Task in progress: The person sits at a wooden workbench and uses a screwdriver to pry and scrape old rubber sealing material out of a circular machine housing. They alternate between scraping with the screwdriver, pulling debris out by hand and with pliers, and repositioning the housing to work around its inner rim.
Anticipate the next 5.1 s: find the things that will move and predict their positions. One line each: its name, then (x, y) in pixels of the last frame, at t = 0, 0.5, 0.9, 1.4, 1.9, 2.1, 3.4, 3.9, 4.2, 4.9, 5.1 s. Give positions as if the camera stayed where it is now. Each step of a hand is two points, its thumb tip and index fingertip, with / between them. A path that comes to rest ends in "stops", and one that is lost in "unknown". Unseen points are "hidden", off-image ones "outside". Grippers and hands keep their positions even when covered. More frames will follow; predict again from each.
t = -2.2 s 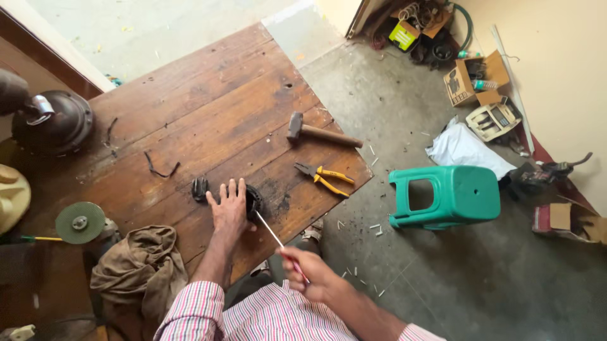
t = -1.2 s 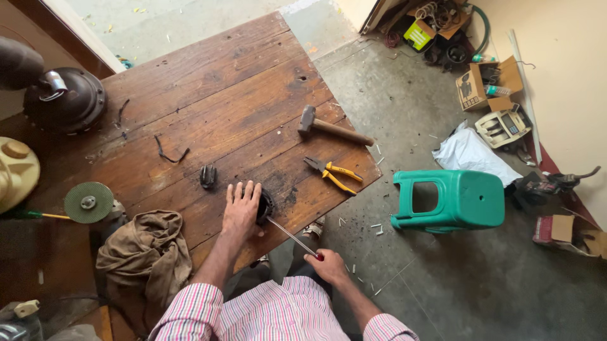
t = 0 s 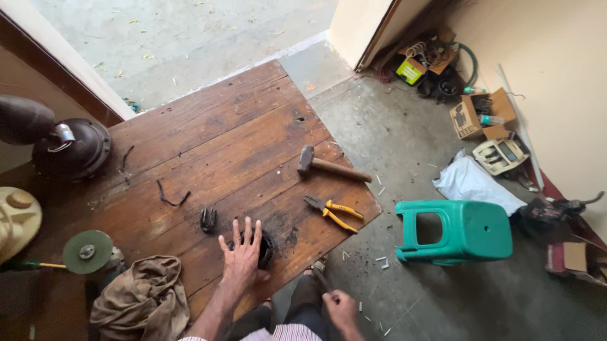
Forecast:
red-handled screwdriver: (325, 283) (351, 265) (336, 268) (346, 270) (341, 271) (341, 273) (345, 277) (351, 277) (346, 277) (350, 274) (333, 279)
left hand: (267, 277)/(257, 224) (273, 251)/(262, 247) (271, 252)/(266, 255) (272, 254)/(266, 255) (272, 255)/(270, 259) (275, 256)/(270, 259) (275, 272)/(271, 267) (264, 276)/(262, 269) (257, 276)/(252, 267) (233, 237)/(203, 231) (284, 269)/(241, 242)
right hand: (320, 287)/(327, 292) (338, 273)/(343, 286) (328, 280)/(337, 293) (337, 283)/(343, 296) (332, 283)/(342, 295) (333, 284)/(343, 296) (336, 289)/(346, 303) (342, 290)/(350, 303) (337, 288)/(346, 301) (338, 288)/(346, 301) (332, 294)/(342, 299)

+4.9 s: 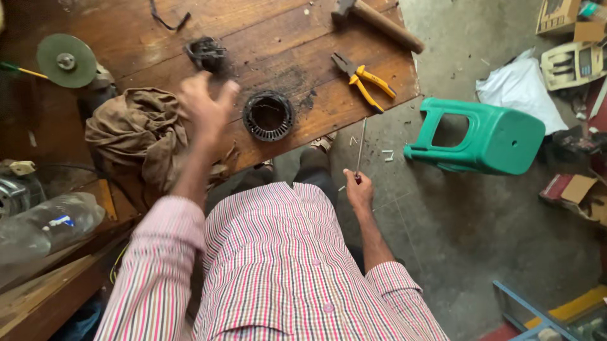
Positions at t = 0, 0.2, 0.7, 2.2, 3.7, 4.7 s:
red-handled screwdriver: (360, 154) (342, 155) (330, 148) (342, 143) (334, 165) (317, 152)
left hand: (241, 85)/(206, 71) (294, 133)/(250, 93) (290, 137)/(253, 93) (292, 141)/(251, 94) (289, 145)/(255, 95) (288, 145)/(257, 94)
right hand: (344, 165)/(348, 177) (337, 168)/(345, 175) (342, 159)/(352, 164) (346, 148)/(359, 149) (328, 164)/(338, 179) (316, 154)/(329, 171)

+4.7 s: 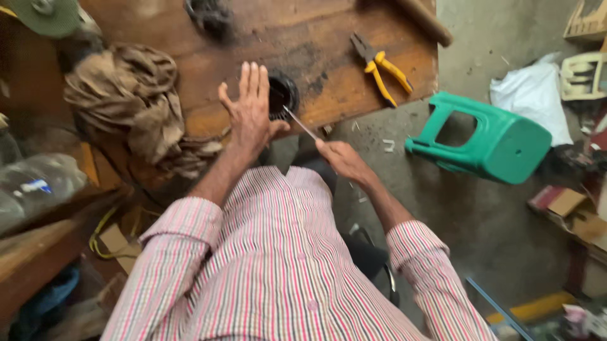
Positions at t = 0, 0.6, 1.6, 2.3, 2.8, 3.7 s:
red-handled screwdriver: (319, 140) (316, 156) (302, 142) (314, 132) (298, 128) (314, 155)
left hand: (290, 129)/(263, 69) (289, 127)/(261, 68) (291, 126)/(259, 68) (293, 125)/(260, 67) (288, 126)/(262, 69) (292, 104)/(279, 90)
right hand: (318, 142)/(329, 162) (302, 125)/(311, 142) (307, 139)/(310, 166) (314, 144)/(322, 153) (294, 132)/(295, 150) (312, 165)/(307, 170)

